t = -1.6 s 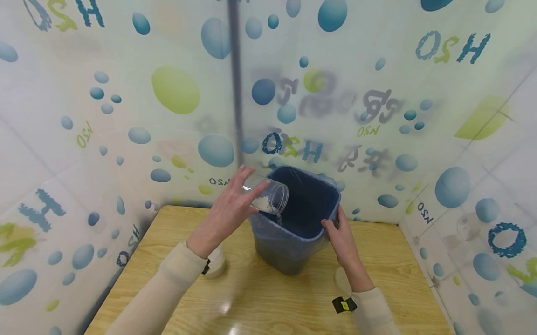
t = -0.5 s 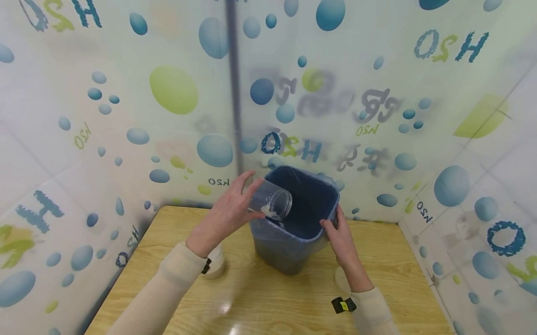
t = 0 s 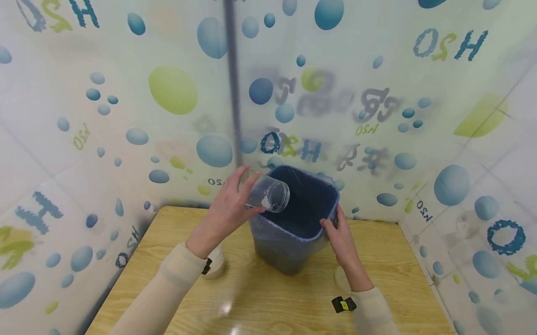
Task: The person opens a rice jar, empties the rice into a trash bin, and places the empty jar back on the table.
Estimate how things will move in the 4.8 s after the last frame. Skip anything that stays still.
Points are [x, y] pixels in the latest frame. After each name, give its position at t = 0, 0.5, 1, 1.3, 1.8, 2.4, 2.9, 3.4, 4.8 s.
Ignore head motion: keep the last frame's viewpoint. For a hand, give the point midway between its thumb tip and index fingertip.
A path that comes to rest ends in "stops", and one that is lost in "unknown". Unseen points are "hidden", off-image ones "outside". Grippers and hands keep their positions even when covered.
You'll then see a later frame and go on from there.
clear plastic jar without lid: [267, 193] [267, 194] [265, 195] [265, 193] [263, 194] [258, 195] [259, 194] [259, 191] [222, 204]
left hand: [257, 192] [258, 194] [259, 194] [258, 194] [251, 193] [242, 189] [242, 190] [246, 192] [219, 210]

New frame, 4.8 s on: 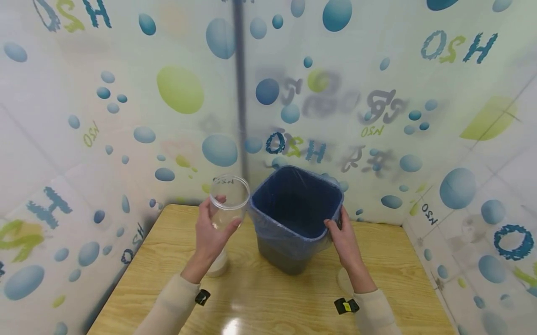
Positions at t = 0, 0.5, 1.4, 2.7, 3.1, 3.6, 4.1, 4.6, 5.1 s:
clear plastic jar without lid: [227, 203] [203, 218] [171, 234] [173, 248] stops
left hand: [224, 209] [204, 218] [172, 235] [170, 252] [171, 254] [169, 254] [163, 251] [157, 246] [173, 242]
right hand: [330, 210] [330, 210] [331, 210] [330, 209] [331, 210] [330, 209] [331, 210] [334, 211] [344, 218]

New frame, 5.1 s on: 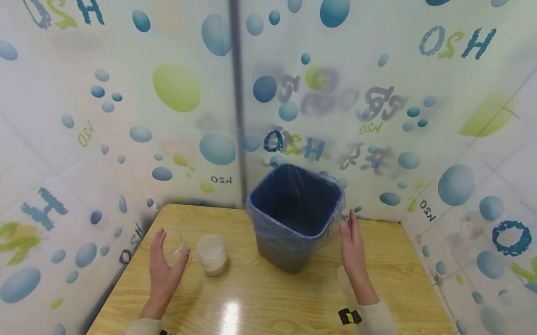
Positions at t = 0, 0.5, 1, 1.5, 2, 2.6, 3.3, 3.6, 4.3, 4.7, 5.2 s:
lidded clear plastic jar of rice: [212, 254] [212, 254] [212, 254] [212, 254] [211, 254] [212, 253] [211, 254] [212, 253] [222, 248] [238, 248] [258, 249]
left hand: [171, 242] [196, 243] [210, 247] [209, 249] [202, 253] [209, 255] [208, 255] [209, 257] [220, 249] [234, 248] [249, 249]
right hand: [343, 216] [344, 229] [345, 240] [347, 246] [348, 248] [346, 249] [347, 250] [346, 250] [351, 246] [349, 241] [340, 236]

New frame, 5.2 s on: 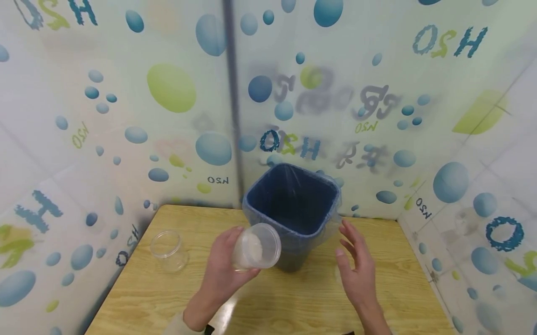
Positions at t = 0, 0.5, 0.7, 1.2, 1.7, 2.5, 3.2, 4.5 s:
lidded clear plastic jar of rice: [255, 248] [273, 251] [278, 252] [284, 254] [285, 256] [285, 258] [285, 265] [284, 255]
left hand: [246, 249] [264, 253] [271, 253] [277, 256] [278, 261] [279, 257] [280, 267] [274, 256]
right hand: [337, 234] [310, 237] [303, 237] [287, 239] [289, 242] [287, 242] [287, 255] [295, 245]

